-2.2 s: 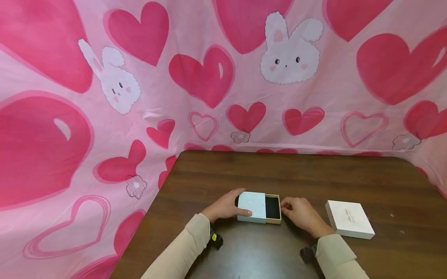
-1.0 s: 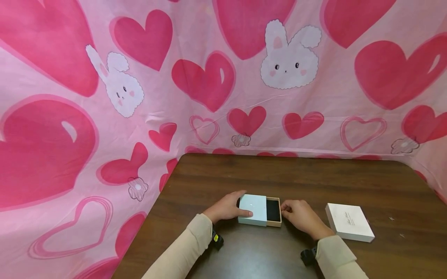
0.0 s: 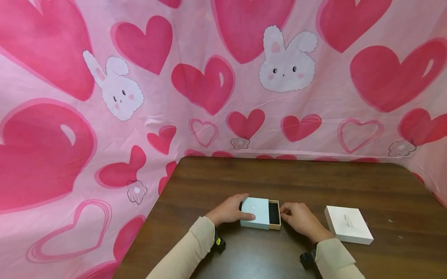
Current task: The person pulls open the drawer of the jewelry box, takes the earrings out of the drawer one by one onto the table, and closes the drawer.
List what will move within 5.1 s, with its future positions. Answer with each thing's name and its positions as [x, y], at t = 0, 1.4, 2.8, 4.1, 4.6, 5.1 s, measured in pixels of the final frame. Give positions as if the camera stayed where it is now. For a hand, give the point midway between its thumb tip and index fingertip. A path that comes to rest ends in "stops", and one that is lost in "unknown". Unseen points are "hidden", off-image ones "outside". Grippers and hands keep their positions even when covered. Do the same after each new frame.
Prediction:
left hand: [252, 208] [256, 209] [259, 210] [263, 208] stops

